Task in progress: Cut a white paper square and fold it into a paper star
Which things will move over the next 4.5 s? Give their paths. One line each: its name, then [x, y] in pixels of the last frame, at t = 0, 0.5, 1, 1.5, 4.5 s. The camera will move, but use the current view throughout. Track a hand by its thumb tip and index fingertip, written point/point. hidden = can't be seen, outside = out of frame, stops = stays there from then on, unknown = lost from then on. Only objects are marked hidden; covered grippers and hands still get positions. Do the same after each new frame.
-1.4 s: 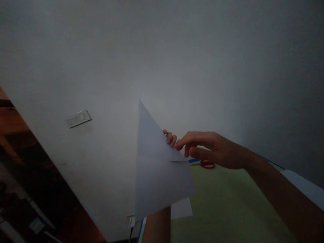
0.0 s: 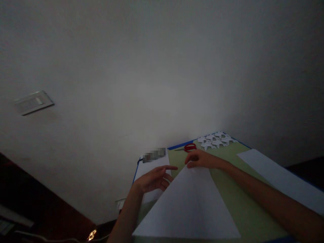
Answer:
folded white paper sheet: [188, 206] [192, 208] [190, 210] [194, 205] outside
red-handled scissors: [187, 148] [187, 148] [189, 154] [196, 158] hidden
left hand: [167, 170]/[176, 170] [183, 184]/[180, 180] [177, 181]/[184, 176] [180, 184]/[185, 179] outside
right hand: [186, 168]/[186, 165] [189, 155]/[186, 150] [191, 156]/[190, 152] [197, 160]/[196, 155] unknown

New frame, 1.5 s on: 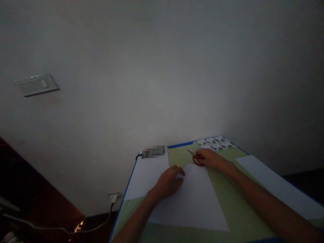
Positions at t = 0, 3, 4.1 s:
folded white paper sheet: [191, 201] outside outside
red-handled scissors: [196, 157] hidden outside
left hand: [180, 180]/[184, 176] outside outside

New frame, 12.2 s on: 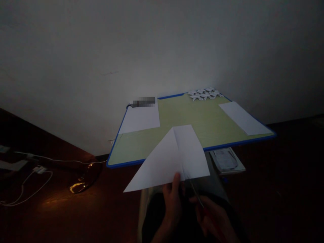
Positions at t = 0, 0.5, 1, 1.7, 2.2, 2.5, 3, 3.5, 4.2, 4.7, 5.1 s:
folded white paper sheet: [172, 159] [171, 160] [172, 162] [175, 163] [174, 165] [174, 165] [174, 165] [175, 165] [175, 165] [175, 165] [173, 164]
red-handled scissors: [200, 202] [194, 198] [192, 198] [193, 193] [193, 194] [193, 194] [193, 194] [193, 194] [193, 193] [193, 194] [195, 206]
left hand: [177, 173]/[181, 189] [179, 176]/[180, 191] [179, 180]/[179, 187] [178, 183]/[178, 187] [181, 183]/[181, 192] [181, 183]/[179, 187] [181, 183]/[180, 188] [180, 183]/[177, 183] stops
right hand: [200, 215]/[188, 203] [190, 204]/[185, 199] [188, 199]/[185, 197] [188, 195]/[187, 191] [188, 195]/[187, 190] [188, 195]/[187, 191] [190, 196]/[188, 192] [190, 197]/[188, 193] [190, 196]/[187, 192] [190, 197]/[187, 193] [190, 206]/[187, 199]

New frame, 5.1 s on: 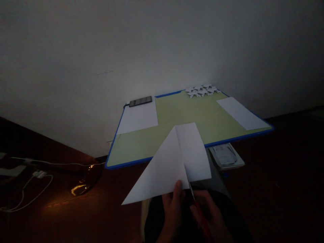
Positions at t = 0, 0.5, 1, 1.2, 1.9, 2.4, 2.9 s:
red-handled scissors: [196, 203] [201, 193] [201, 198] [203, 196] [195, 200] [191, 187] [191, 187]
left hand: [179, 181]/[178, 182] [179, 181]/[178, 186] [179, 180]/[177, 186] [179, 180]/[177, 188] [179, 181]/[178, 191] [179, 182]/[179, 191] [181, 182]/[181, 189]
right hand: [191, 204]/[188, 197] [202, 201]/[190, 189] [202, 210]/[189, 187] [199, 203]/[189, 186] [191, 205]/[183, 193] [187, 191]/[180, 191] [188, 190]/[184, 183]

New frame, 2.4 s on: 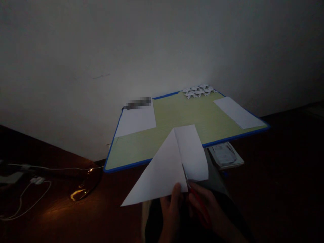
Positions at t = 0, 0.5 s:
right hand: [186, 193]/[180, 193] [187, 192]/[184, 184]

